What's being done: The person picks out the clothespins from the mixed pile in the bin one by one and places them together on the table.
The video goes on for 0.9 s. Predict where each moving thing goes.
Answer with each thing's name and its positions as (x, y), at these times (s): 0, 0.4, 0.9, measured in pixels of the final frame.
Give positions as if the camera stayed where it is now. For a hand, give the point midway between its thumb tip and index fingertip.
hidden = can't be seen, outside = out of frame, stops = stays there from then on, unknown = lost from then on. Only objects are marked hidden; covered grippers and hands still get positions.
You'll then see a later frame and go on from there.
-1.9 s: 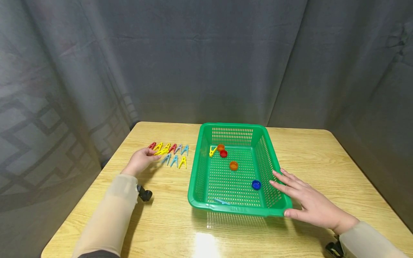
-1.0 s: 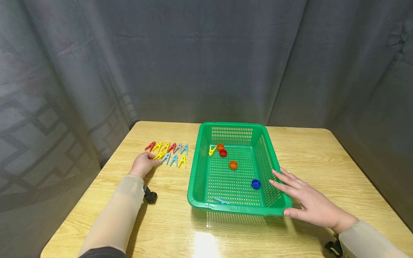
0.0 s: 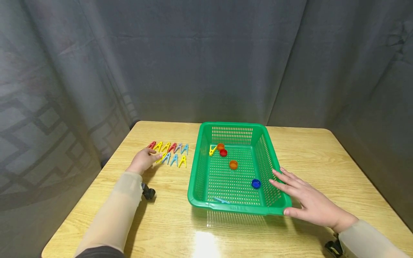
left hand: (159, 154) (159, 141) (176, 122)

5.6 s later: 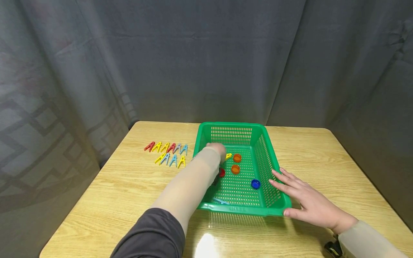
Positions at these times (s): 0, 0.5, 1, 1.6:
yellow clothespin: (228, 156) (231, 156) (240, 145) (243, 138)
left hand: (221, 157) (228, 158) (239, 149) (242, 140)

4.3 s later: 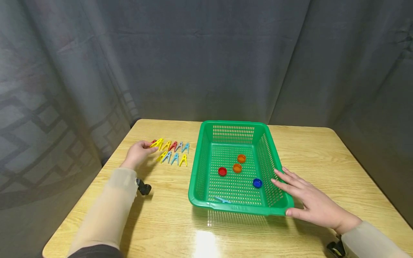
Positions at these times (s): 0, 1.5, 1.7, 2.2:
yellow clothespin: (157, 143) (155, 153) (157, 156) hidden
left hand: (155, 148) (153, 157) (153, 150) (184, 128)

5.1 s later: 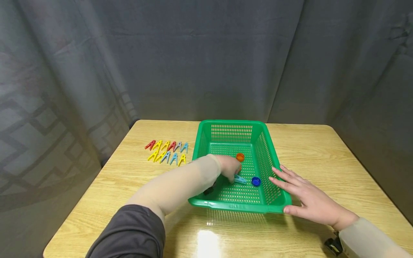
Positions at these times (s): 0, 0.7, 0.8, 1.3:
light blue clothespin: (240, 180) (248, 171) (249, 169) (247, 155)
left hand: (237, 181) (246, 173) (247, 171) (245, 158)

